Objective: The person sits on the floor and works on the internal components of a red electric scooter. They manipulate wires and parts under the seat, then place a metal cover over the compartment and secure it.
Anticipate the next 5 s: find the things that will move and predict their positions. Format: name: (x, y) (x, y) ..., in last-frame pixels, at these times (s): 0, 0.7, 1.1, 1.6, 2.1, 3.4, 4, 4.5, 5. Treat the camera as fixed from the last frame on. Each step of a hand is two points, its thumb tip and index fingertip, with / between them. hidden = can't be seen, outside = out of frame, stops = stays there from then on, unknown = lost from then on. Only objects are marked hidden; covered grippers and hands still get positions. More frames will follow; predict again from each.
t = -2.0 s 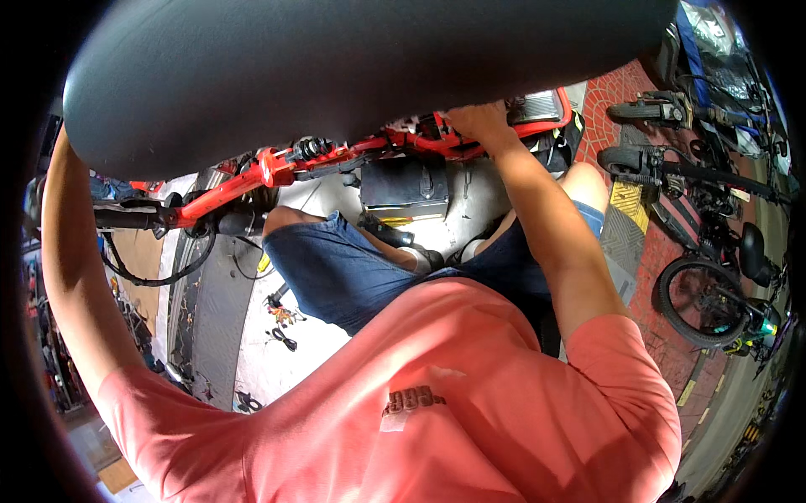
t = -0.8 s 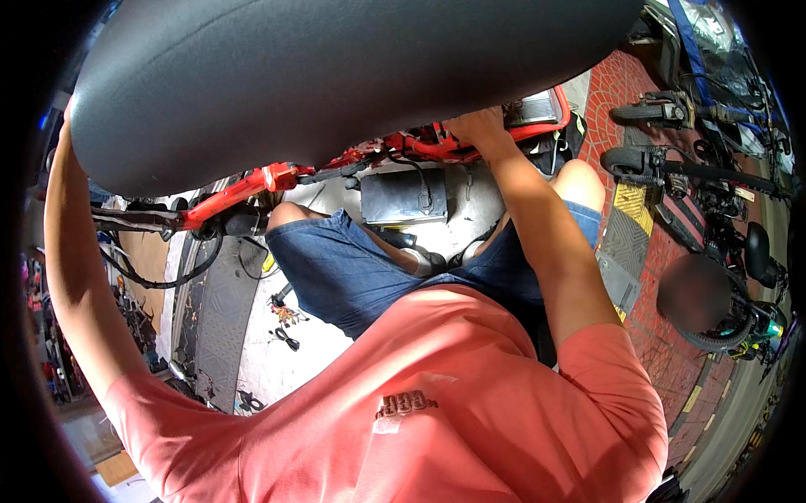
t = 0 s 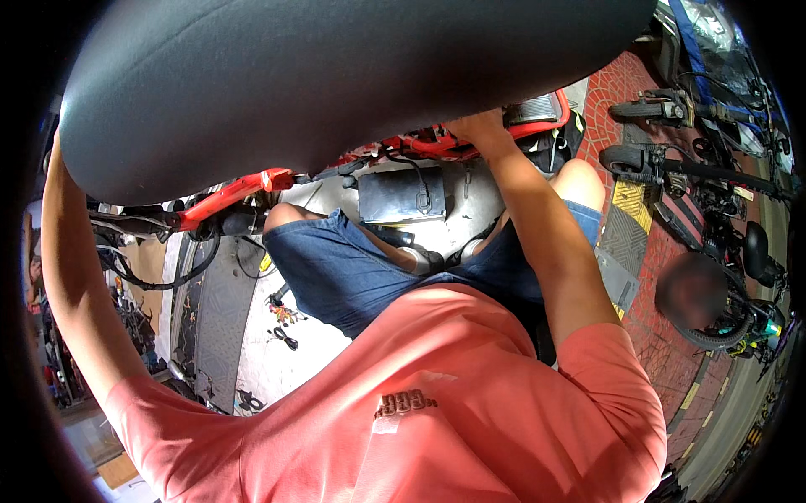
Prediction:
left hand: (101, 105)/(92, 109) (117, 69)/(106, 74) (117, 77)/(108, 86) (131, 61)/(120, 67) (120, 70)/(114, 80) (120, 73)/(111, 77) (119, 53)/(109, 60) unknown
right hand: (430, 96)/(447, 75) (441, 96)/(458, 78) (428, 93)/(439, 72) (435, 93)/(447, 79) (425, 91)/(439, 77) (426, 84)/(445, 69) (417, 82)/(440, 75) (413, 83)/(435, 67) (564, 76)/(564, 94)

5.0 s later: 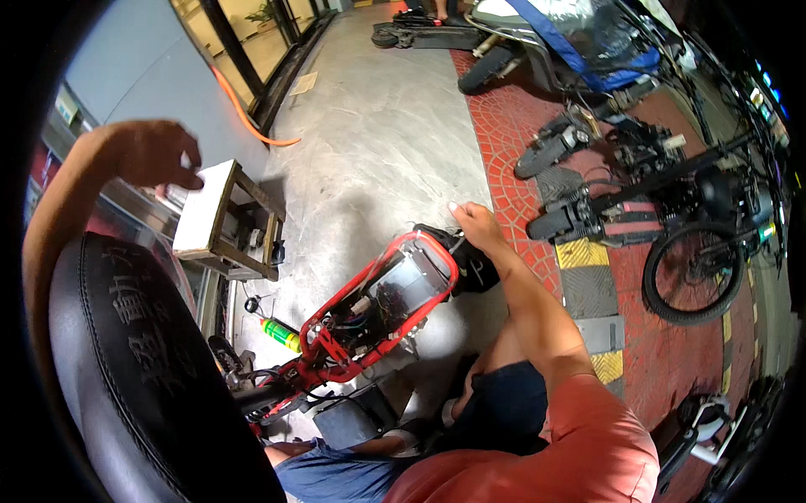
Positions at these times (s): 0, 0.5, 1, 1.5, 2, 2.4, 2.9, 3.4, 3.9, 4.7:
left hand: (200, 183)/(190, 172) (202, 164)/(198, 140) (216, 139)/(210, 114) (230, 184)/(219, 171) (192, 170)/(193, 139) (202, 158)/(198, 128) (213, 153)/(206, 132) stops
right hand: (450, 206)/(461, 220) (439, 206)/(450, 220) (413, 211)/(415, 215) (409, 209)/(412, 219) (408, 208)/(409, 221) (412, 203)/(409, 218) (414, 207)/(415, 218) stops

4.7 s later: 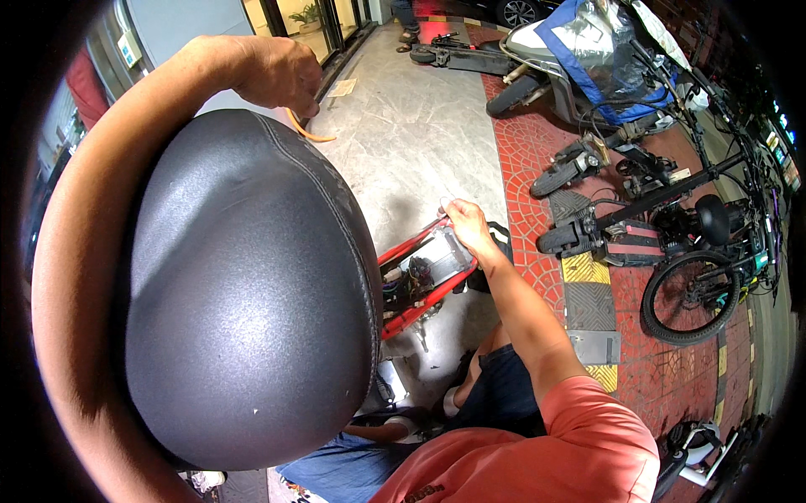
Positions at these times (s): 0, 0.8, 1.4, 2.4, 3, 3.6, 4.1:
left hand: (311, 105)/(300, 95) (309, 110)/(300, 92) (285, 63)/(286, 47) unknown
right hand: (444, 202)/(443, 213) (443, 203)/(442, 214) (439, 204)/(439, 211) (438, 200)/(444, 212) (439, 199)/(445, 212) (452, 216)/(460, 207) (441, 244)/(447, 222)

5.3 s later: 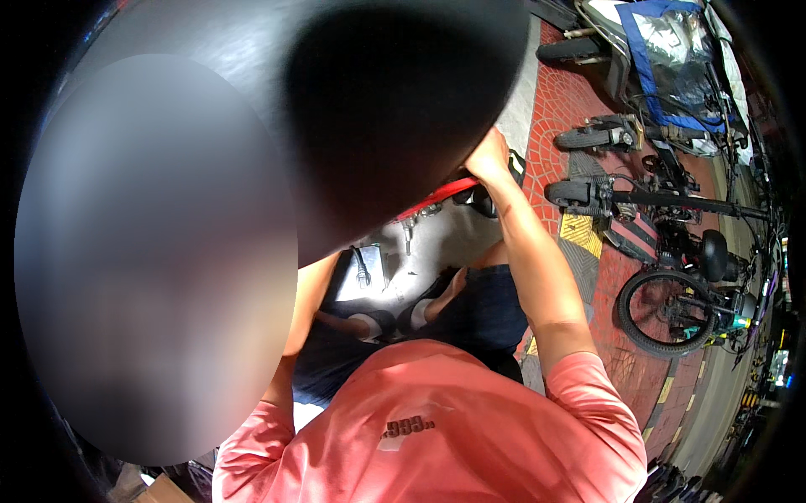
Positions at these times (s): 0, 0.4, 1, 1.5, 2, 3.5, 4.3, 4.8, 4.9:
silver metal controller box: hidden (443, 149) (448, 153) (448, 155) (439, 154) (444, 157) (440, 164) stops
left hand: (400, 162)/(392, 147) (436, 134)/(415, 145) (437, 141)/(414, 147) (433, 146)/(411, 152) (431, 143)/(409, 155) (442, 177)/(437, 119) (443, 153)/(413, 143) stops
right hand: (447, 135)/(458, 127) (459, 140)/(459, 136) (466, 143)/(467, 140) (467, 132)/(473, 126) (470, 175)/(456, 173) (465, 176)/(455, 172) (457, 176)/(453, 176) stops

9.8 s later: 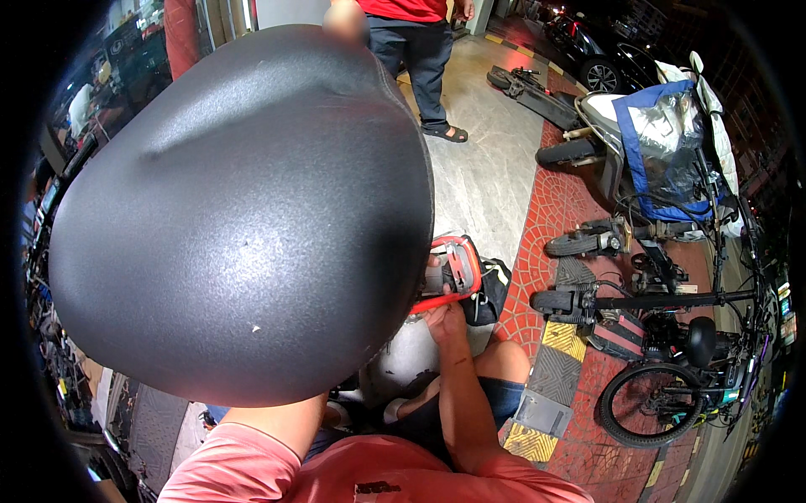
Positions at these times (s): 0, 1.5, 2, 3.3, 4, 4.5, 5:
left hand: (440, 266)/(405, 254) (437, 267)/(405, 257) (431, 265)/(400, 252) (377, 226)/(369, 234) (374, 243)/(363, 248) (366, 241)/(354, 239) (374, 242)/(359, 258)

